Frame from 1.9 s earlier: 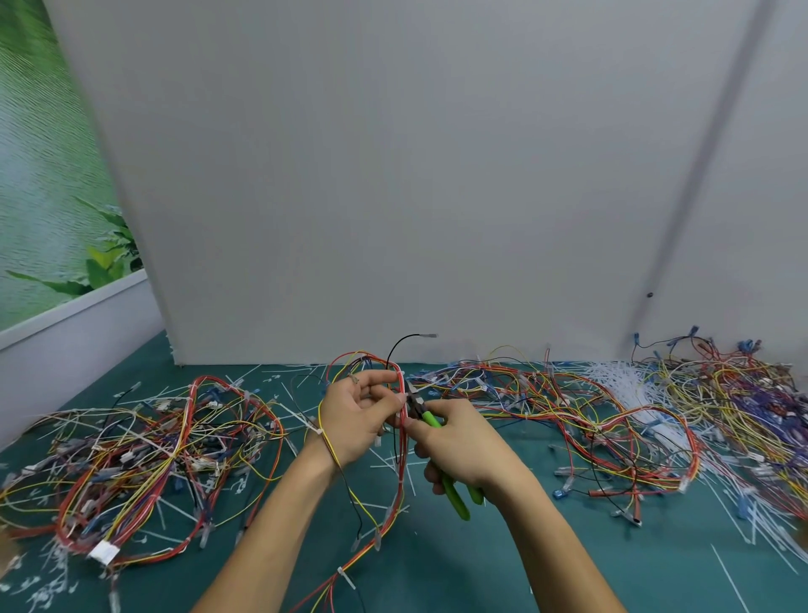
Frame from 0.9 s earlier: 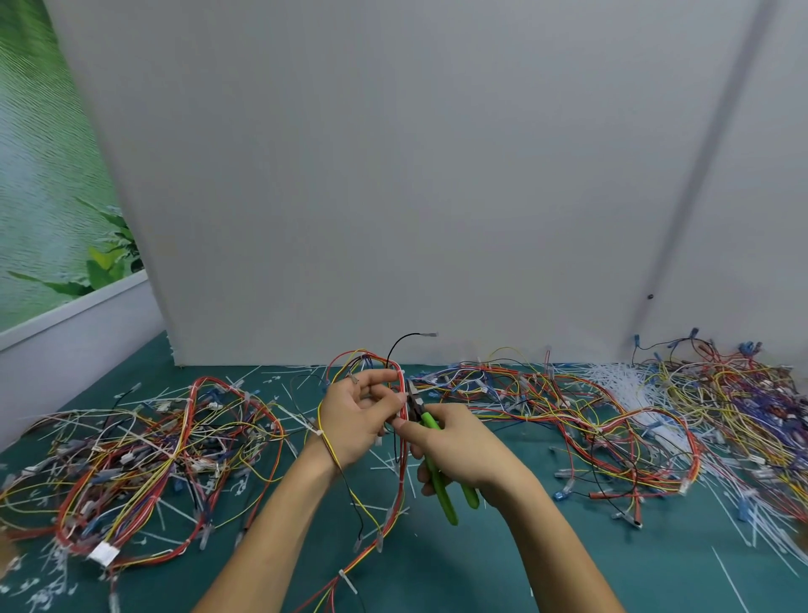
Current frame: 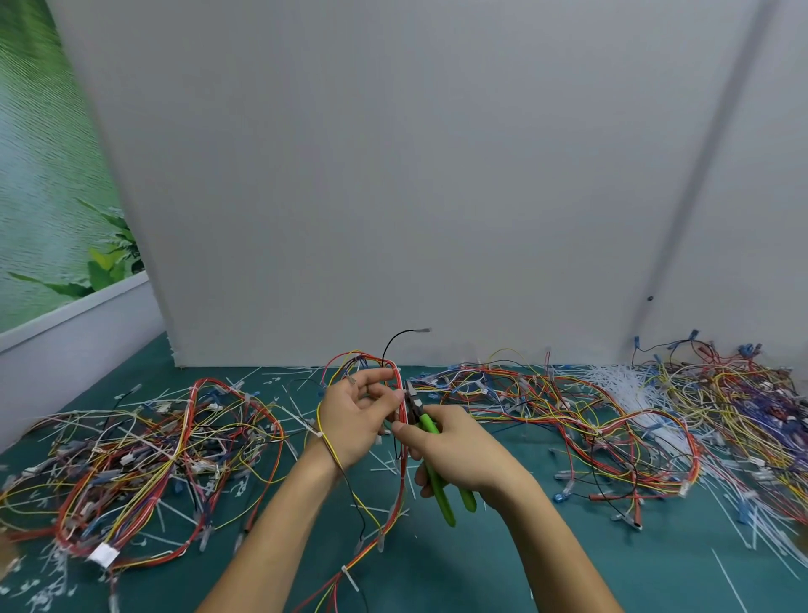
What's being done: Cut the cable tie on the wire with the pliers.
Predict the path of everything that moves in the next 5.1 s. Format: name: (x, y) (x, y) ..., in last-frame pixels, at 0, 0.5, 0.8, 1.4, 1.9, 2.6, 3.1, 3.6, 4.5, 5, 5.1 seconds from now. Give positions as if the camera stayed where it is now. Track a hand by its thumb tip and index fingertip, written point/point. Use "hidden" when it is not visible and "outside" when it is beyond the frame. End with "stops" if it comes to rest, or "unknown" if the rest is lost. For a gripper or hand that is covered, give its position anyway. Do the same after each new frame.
green-handled cutting pliers: (432, 436) (433, 434) (444, 425) (457, 409) (448, 417) (448, 431) (446, 429) (449, 420) (463, 409) stops
red, yellow and black wire harness: (400, 404) (398, 403) (402, 404) (397, 398) (395, 405) (394, 407) (396, 418) (406, 419) (413, 416) stops
left hand: (399, 391)/(395, 373) (396, 389)/(392, 371) (401, 397)/(399, 372) (391, 381)/(390, 364) (395, 383)/(396, 361) (393, 379)/(396, 360) (394, 377)/(385, 384) (430, 428)/(422, 432) (434, 426)/(427, 428) (429, 418)/(425, 419) (429, 417)/(427, 417)
right hand: (393, 422)/(403, 438) (396, 418)/(403, 436) (395, 411)/(412, 423) (428, 388)/(425, 402) (412, 408)/(415, 412) (404, 452)/(414, 437) (408, 449)/(413, 428) (415, 434)/(415, 416) (426, 430)/(433, 405) (428, 425)/(441, 405) (428, 421)/(443, 403)

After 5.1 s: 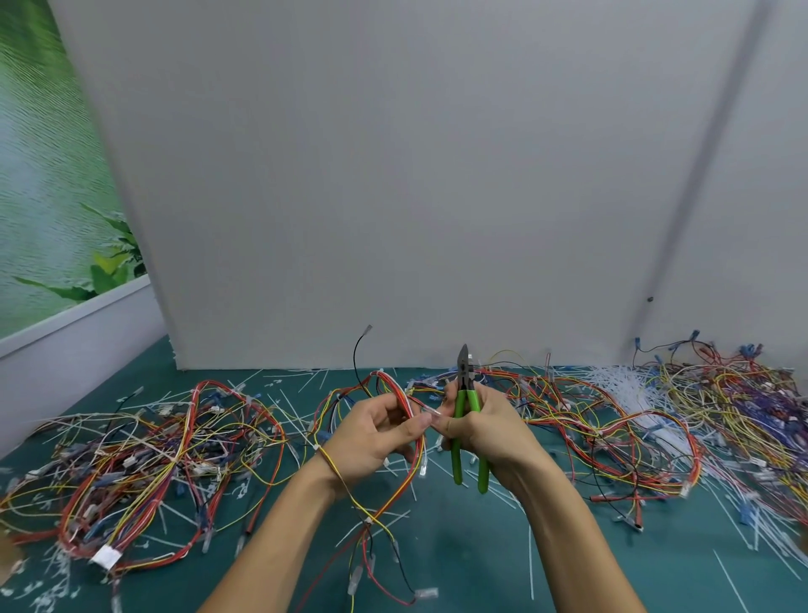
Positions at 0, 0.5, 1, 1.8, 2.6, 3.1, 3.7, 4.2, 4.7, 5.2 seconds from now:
green-handled cutting pliers: (467, 408) (478, 413) (477, 429) (466, 446) (464, 446) (458, 445) stops
left hand: (429, 418)/(427, 419) (426, 420)/(424, 408) (419, 402)/(420, 374) (410, 396)/(408, 365) (420, 398)/(416, 363) (421, 404)/(418, 363) (419, 406)/(420, 365) (412, 410)/(419, 367) (415, 410)/(424, 403) (420, 408)/(430, 386)
right hand: (429, 422)/(443, 404) (435, 412)/(447, 404) (443, 415)/(441, 425) (437, 445)/(429, 456) (415, 444)/(435, 457) (419, 451)/(427, 459) (417, 454)/(427, 464) (410, 449)/(420, 464) stops

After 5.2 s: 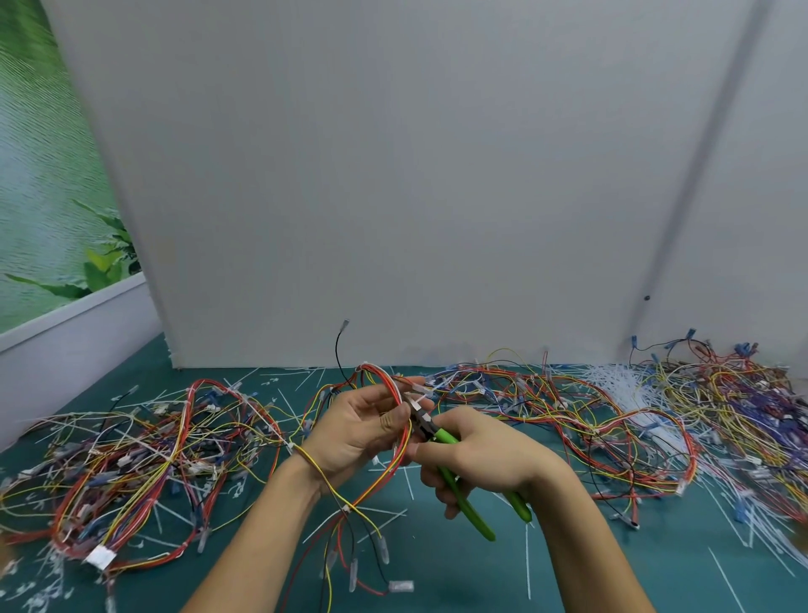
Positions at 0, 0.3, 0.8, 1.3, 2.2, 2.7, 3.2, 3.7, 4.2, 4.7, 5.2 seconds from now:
green-handled cutting pliers: (452, 449) (454, 449) (452, 448) (450, 448) (455, 450) (455, 447) (448, 450) (465, 436) (459, 460) (464, 467) (461, 446)
left hand: (417, 407)/(428, 385) (418, 411)/(430, 389) (415, 412)/(426, 384) (413, 414)/(424, 380) (417, 416)/(418, 369) (421, 425)/(420, 369) (410, 420)/(414, 363) (412, 430)/(423, 360) (416, 425)/(421, 359) (418, 430)/(421, 368) (419, 436)/(419, 367)
right hand: (409, 448)/(415, 467) (409, 450)/(411, 468) (402, 449)/(416, 468) (406, 452)/(420, 468) (406, 447)/(419, 465) (407, 438)/(415, 457) (398, 440)/(398, 459) (415, 426)/(415, 446) (415, 459)/(408, 476) (404, 455)/(410, 482) (409, 440)/(419, 462)

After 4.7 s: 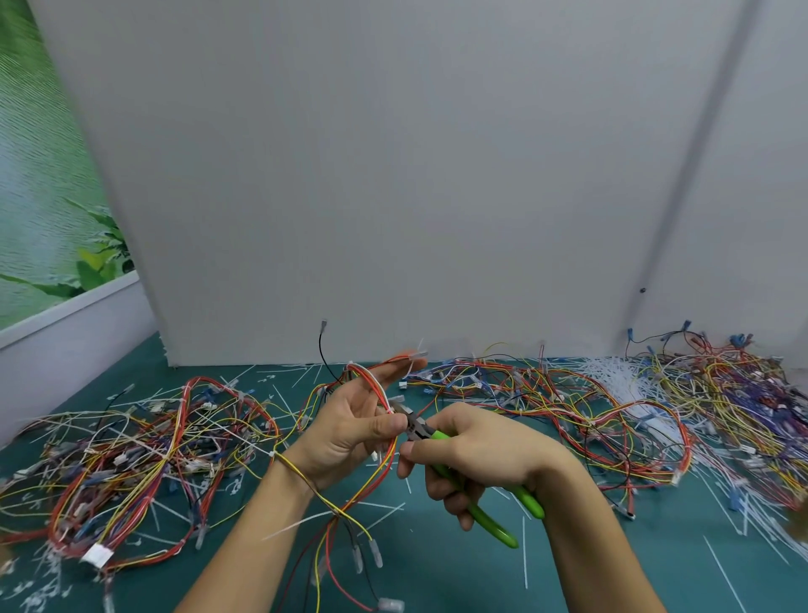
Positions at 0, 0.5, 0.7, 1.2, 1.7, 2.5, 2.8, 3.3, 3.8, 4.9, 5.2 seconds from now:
green-handled cutting pliers: (460, 460) (457, 439) (473, 423) (472, 401) (465, 417) (455, 413) (466, 402) (462, 408) (465, 406) (474, 409) (477, 405)
red, yellow and black wire harness: (388, 407) (391, 408) (393, 408) (400, 415) (414, 404) (406, 393) (429, 381) (429, 384) (429, 381) (441, 385) (447, 382)
left hand: (414, 424)/(416, 363) (415, 430)/(414, 361) (418, 431)/(419, 363) (429, 438)/(432, 379) (412, 405)/(418, 393) (403, 393)/(406, 370) (412, 396)/(416, 411) (410, 406)/(372, 455) (406, 439)/(397, 427) (388, 401)/(379, 392) (366, 373)/(365, 379)
right hand: (400, 449)/(406, 475) (405, 434)/(416, 456) (422, 408)/(426, 425) (433, 383)/(435, 397) (423, 403)/(426, 415) (412, 410)/(415, 410) (426, 387)/(429, 392) (427, 392)/(430, 401) (425, 387)/(428, 399) (435, 386)/(439, 404) (444, 377)/(447, 398)

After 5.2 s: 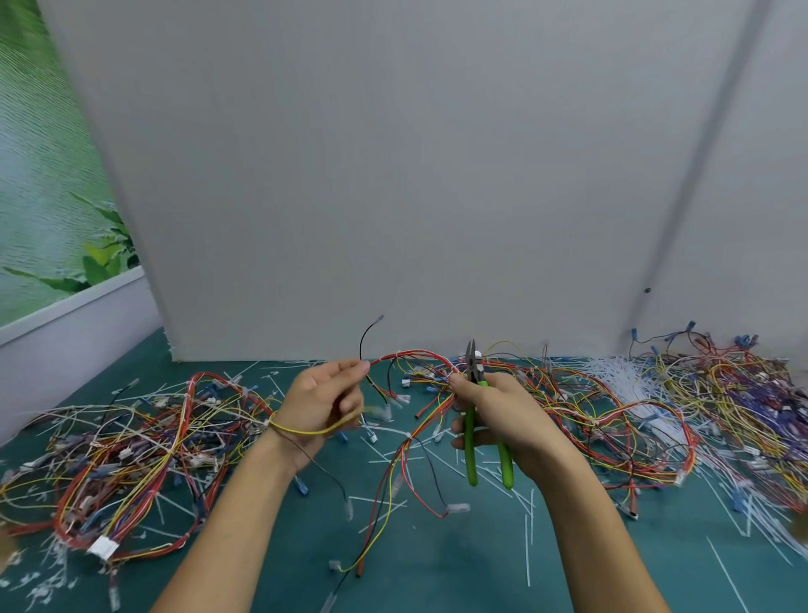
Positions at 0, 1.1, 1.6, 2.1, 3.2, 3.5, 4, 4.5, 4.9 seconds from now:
green-handled cutting pliers: (481, 403) (479, 406) (484, 428) (469, 431) (459, 432) (460, 427) (445, 429) (443, 428) (431, 435)
red, yellow and black wire harness: (451, 379) (412, 388) (398, 375) (386, 367) (398, 373) (405, 374) stops
left hand: (370, 370)/(369, 375) (418, 387)/(423, 408) (414, 374)/(407, 386) (393, 366)/(392, 372) (409, 379)/(397, 381) (401, 377)/(403, 378) (409, 380)/(407, 382) (406, 380)/(406, 380) (406, 387)/(405, 386)
right hand: (448, 375)/(451, 395) (450, 400)/(457, 394) (457, 434)/(454, 429) (448, 439)/(423, 418) (439, 432)/(432, 430) (439, 425)/(436, 430) (422, 415)/(419, 429) (420, 414)/(418, 429) (407, 414)/(403, 429)

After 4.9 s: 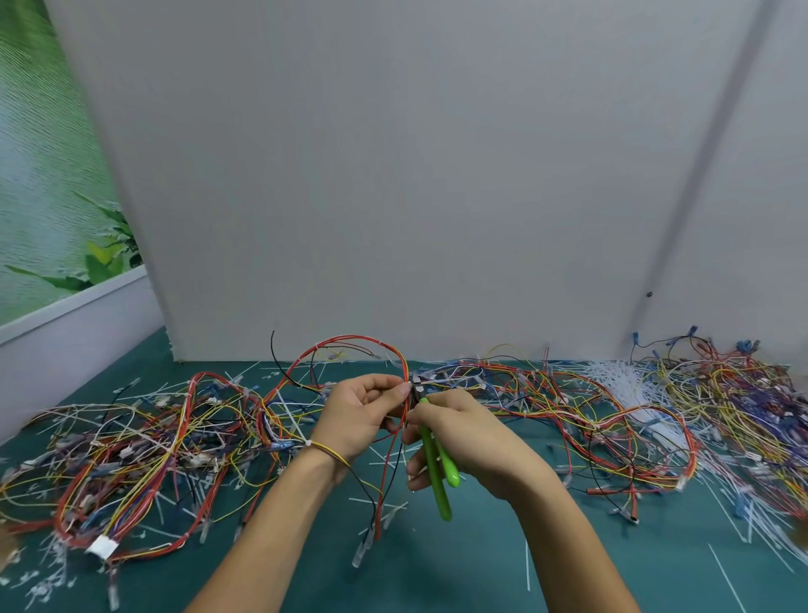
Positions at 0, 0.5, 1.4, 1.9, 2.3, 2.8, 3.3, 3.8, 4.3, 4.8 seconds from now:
right hand: (408, 416)/(404, 432) (421, 419)/(412, 433) (414, 420)/(408, 421) (411, 415)/(413, 439) (408, 409)/(406, 433) (412, 401)/(400, 421) (411, 404)/(406, 434) (410, 400)/(405, 427) (403, 403)/(403, 429) (402, 402)/(409, 432)

